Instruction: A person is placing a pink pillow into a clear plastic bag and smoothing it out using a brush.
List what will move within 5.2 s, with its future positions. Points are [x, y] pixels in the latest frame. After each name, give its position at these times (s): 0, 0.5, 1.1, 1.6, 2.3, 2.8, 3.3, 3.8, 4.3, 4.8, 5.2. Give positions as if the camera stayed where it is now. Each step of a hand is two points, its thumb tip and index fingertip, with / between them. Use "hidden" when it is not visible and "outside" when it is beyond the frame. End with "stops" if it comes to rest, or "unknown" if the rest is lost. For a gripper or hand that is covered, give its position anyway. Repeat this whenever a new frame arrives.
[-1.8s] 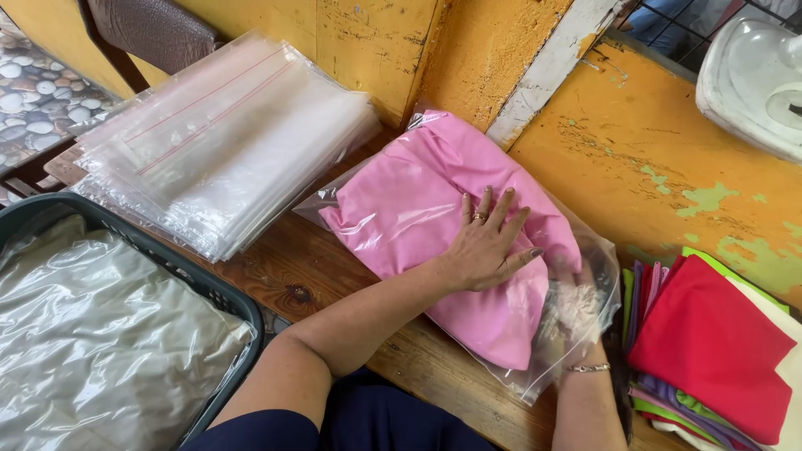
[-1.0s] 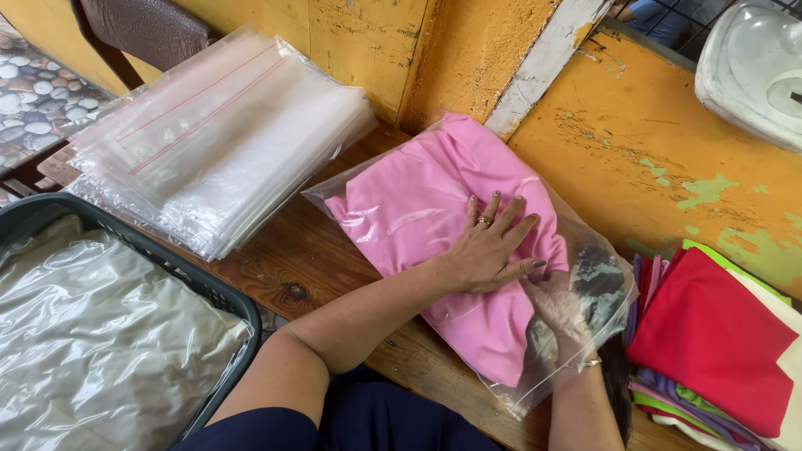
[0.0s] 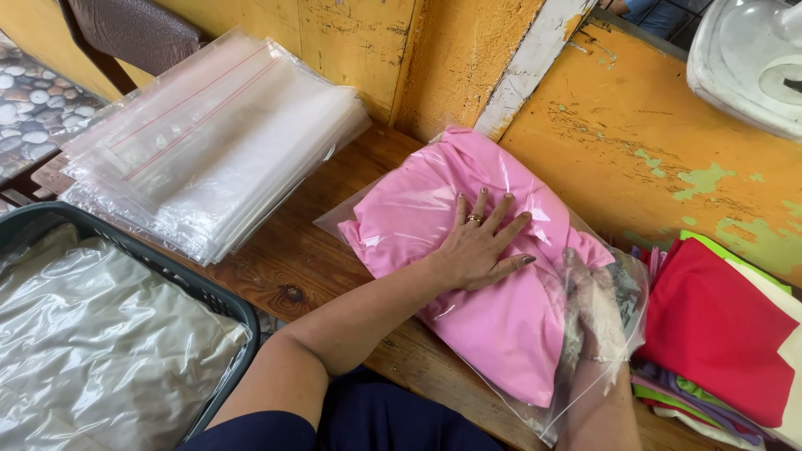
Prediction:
pink pillow: [476, 253] [474, 254] [475, 254] [439, 263] [431, 264] [430, 267] [431, 268] [427, 264] stops
clear plastic zip bag: [489, 268] [487, 268] [487, 267] [459, 278] [441, 272] [440, 274] [440, 276] [432, 269] stops
left hand: [531, 262]/[530, 213] [531, 269]/[528, 220] [521, 268]/[510, 223] [494, 291]/[485, 236] [517, 240]/[515, 199] [522, 262]/[525, 217] [517, 265]/[518, 218] [515, 264]/[513, 214] [516, 257]/[514, 209] [512, 253]/[511, 207] [512, 252]/[511, 207]
right hand: [598, 264]/[595, 270] [583, 233]/[581, 239] [583, 250]/[574, 272] [545, 257]/[540, 256] [558, 242]/[545, 248] [547, 239]/[550, 263] [587, 257]/[583, 257] [510, 317]/[543, 264] [471, 321]/[511, 287] stops

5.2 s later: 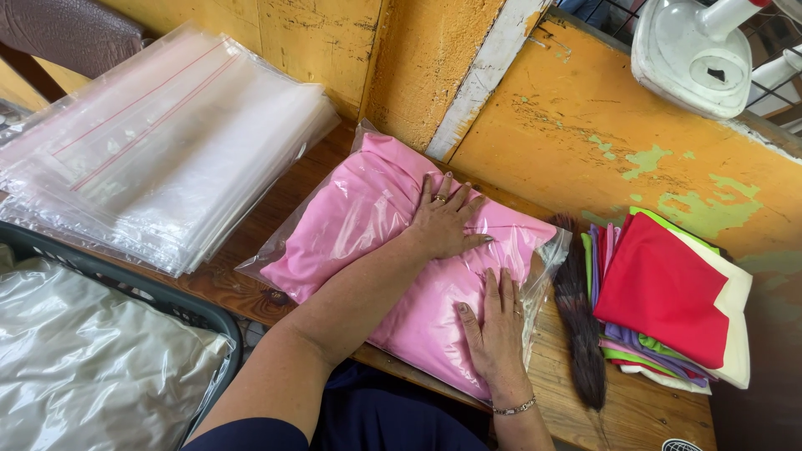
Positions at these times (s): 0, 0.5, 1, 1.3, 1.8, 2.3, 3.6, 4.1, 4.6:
right hand: [462, 305]/[490, 268] [463, 305]/[489, 269] [467, 307]/[490, 270] [467, 307]/[492, 269] [467, 307]/[490, 269] [469, 306]/[492, 269] [466, 308]/[491, 272] [469, 309]/[493, 272] [522, 308]/[550, 280]

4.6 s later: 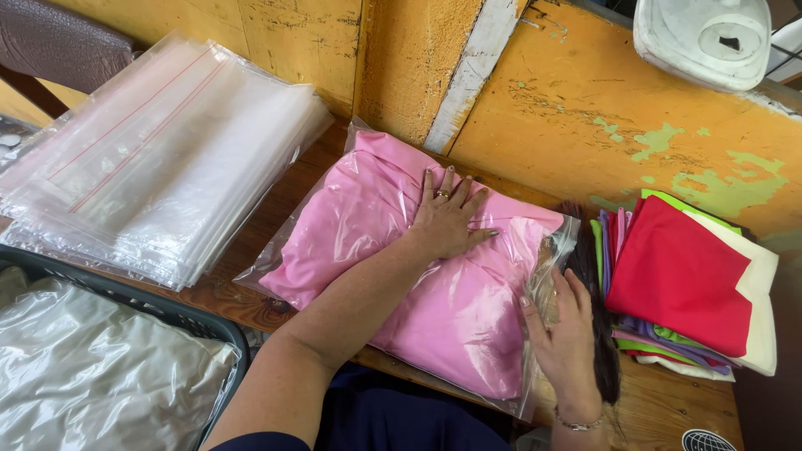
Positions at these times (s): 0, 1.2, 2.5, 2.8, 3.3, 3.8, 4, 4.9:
pink pillow: [409, 253] [402, 255] [381, 252] [381, 249] [380, 245] [378, 243] [376, 244] [372, 245]
clear plastic zip bag: [416, 258] [408, 259] [391, 256] [392, 253] [391, 249] [389, 247] [387, 249] [381, 249]
left hand: [501, 231]/[490, 188] [495, 230]/[488, 197] [526, 244]/[529, 209] [528, 245]/[530, 207] [529, 246]/[531, 207] [533, 246]/[532, 208] [517, 248]/[522, 216] [506, 215]/[504, 182]
right hand: [527, 301]/[556, 271] [495, 244]/[519, 219] [542, 246]/[548, 248] [538, 230]/[533, 235] [541, 212]/[530, 217] [554, 199]/[509, 191] [522, 243]/[519, 236] [518, 250]/[518, 250]

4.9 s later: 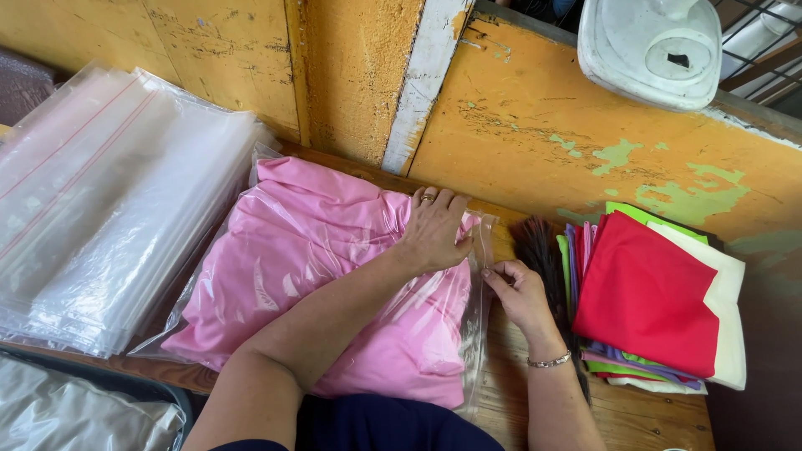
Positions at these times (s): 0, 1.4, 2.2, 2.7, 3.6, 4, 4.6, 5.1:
left hand: [469, 239]/[465, 203] [471, 260]/[469, 233] [482, 221]/[481, 225] [483, 224]/[482, 225] [505, 258]/[507, 256] [505, 256]/[508, 251] [506, 259]/[507, 257] [495, 260]/[508, 239]
right hand: [484, 273]/[485, 272] [487, 263]/[492, 249] [478, 277]/[483, 259] [478, 275]/[478, 272] [495, 259]/[499, 259] [500, 256]/[499, 258] [500, 257]/[500, 256] [510, 254]/[513, 248]

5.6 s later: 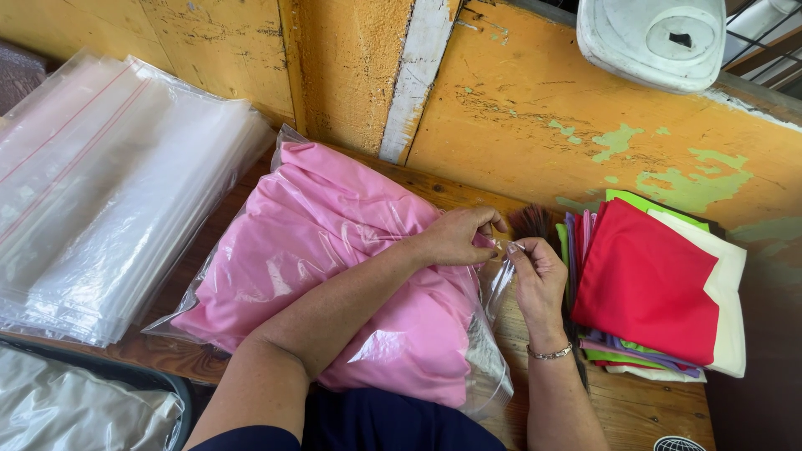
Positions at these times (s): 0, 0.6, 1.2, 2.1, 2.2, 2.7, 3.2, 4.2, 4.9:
left hand: [495, 255]/[507, 232] [503, 261]/[507, 236] [489, 235]/[488, 228] [495, 243]/[494, 241] [497, 245]/[495, 241] [498, 246]/[495, 241] [485, 215]/[483, 219] [487, 247]/[487, 243] [494, 242]/[497, 234]
right hand: [513, 244]/[512, 249] [514, 243]/[511, 247] [492, 249]/[490, 252] [489, 246]/[490, 246] [493, 248]/[490, 249] [493, 246]/[490, 247] [484, 248]/[481, 255] [480, 254]/[482, 253] [492, 252]/[490, 253]

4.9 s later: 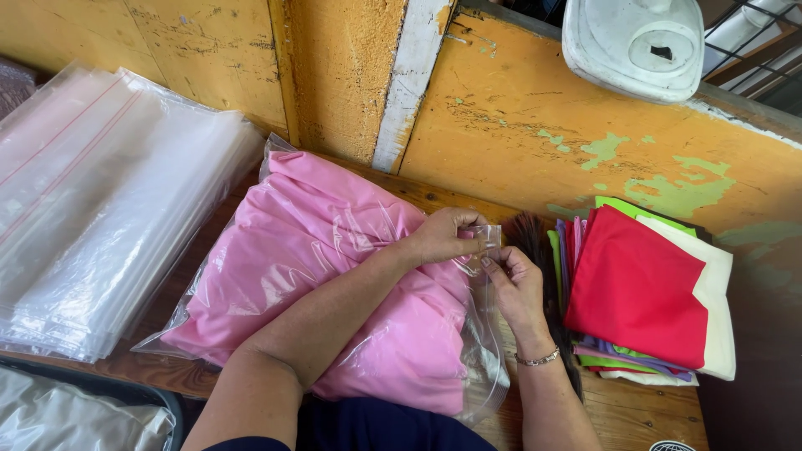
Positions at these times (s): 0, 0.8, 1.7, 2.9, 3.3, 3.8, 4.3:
pink pillow: [326, 282] [328, 282] [324, 278] [323, 272] [320, 270] [330, 265] [333, 265]
clear plastic zip bag: [337, 286] [339, 285] [335, 282] [333, 275] [330, 273] [338, 267] [344, 267]
left hand: [485, 247]/[488, 239] [478, 219]/[477, 222] [468, 200]/[468, 200] [444, 178]/[444, 180] [452, 186]/[451, 167] [478, 158]/[479, 137] [418, 232]/[395, 197]
right hand: [483, 257]/[482, 258] [476, 259]/[475, 269] [475, 258]/[473, 267] [466, 269]/[465, 276] [467, 262]/[462, 267] [472, 255]/[472, 258] [471, 253]/[471, 250]

